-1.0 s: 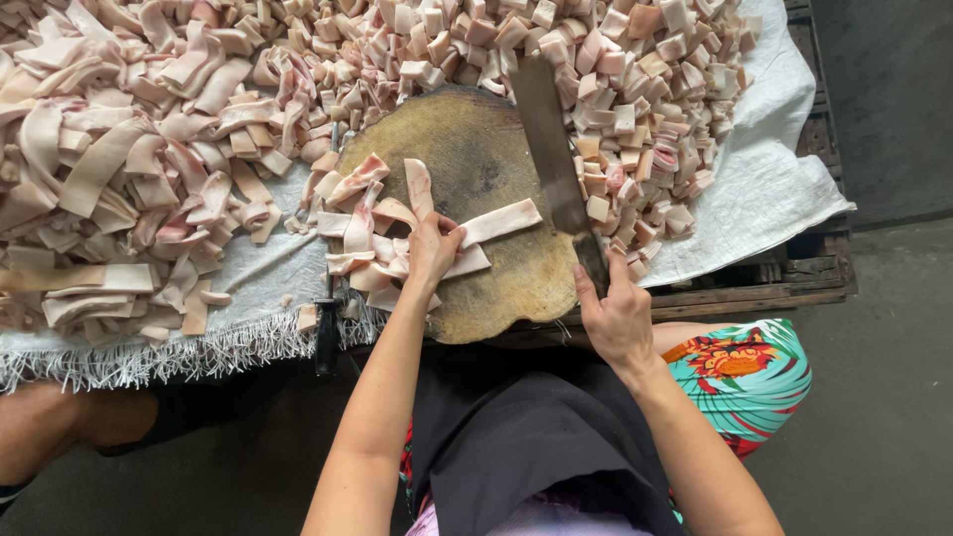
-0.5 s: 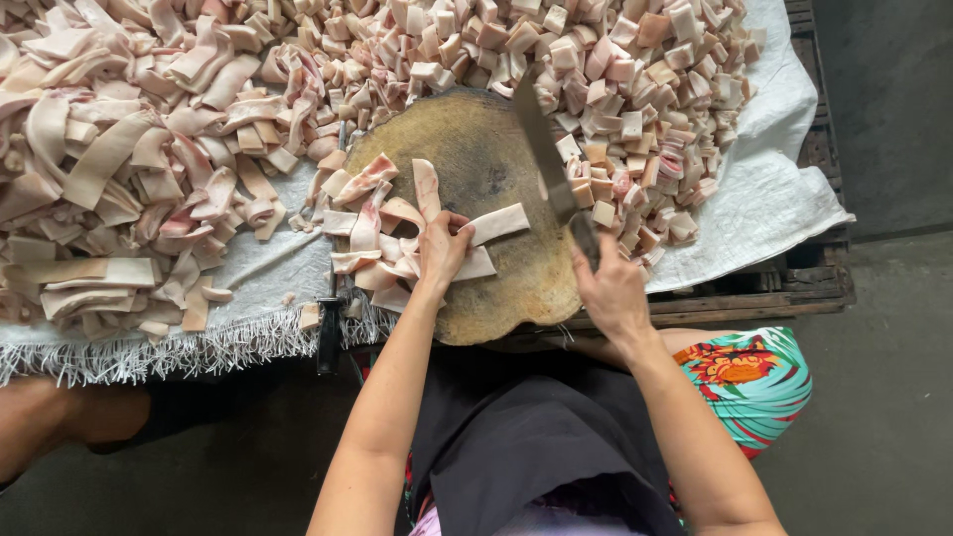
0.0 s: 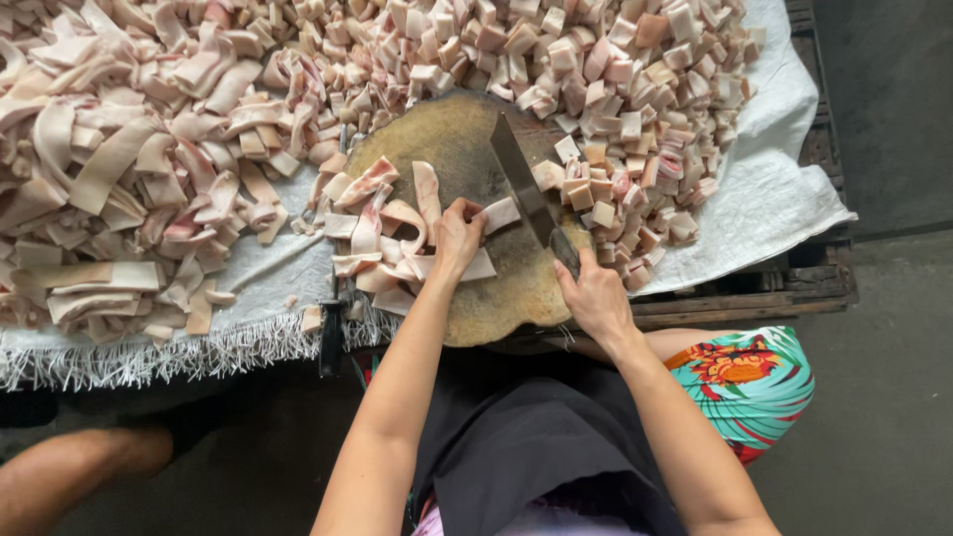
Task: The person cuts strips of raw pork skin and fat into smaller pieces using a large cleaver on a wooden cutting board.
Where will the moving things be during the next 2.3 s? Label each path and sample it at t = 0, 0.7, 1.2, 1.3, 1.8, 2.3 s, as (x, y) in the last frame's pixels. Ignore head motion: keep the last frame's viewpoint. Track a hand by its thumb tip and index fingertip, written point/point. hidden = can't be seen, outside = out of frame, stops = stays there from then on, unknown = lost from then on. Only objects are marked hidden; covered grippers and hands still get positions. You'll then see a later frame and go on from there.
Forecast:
large cleaver: (527, 191) (538, 188) (568, 214) (599, 180) (582, 197) (571, 181)
wide pale pork skin strip: (476, 266) (476, 266) (468, 257) (475, 255) (519, 200) (513, 204)
left hand: (483, 214)/(479, 213) (477, 217)/(471, 190) (439, 262)/(433, 250) (458, 258)/(446, 248) (496, 220)/(489, 194) (472, 205)/(478, 195)
right hand: (557, 263)/(576, 256) (569, 276)/(583, 267) (601, 282)/(620, 274) (614, 257)/(632, 256) (596, 277)/(615, 274) (595, 266)/(610, 260)

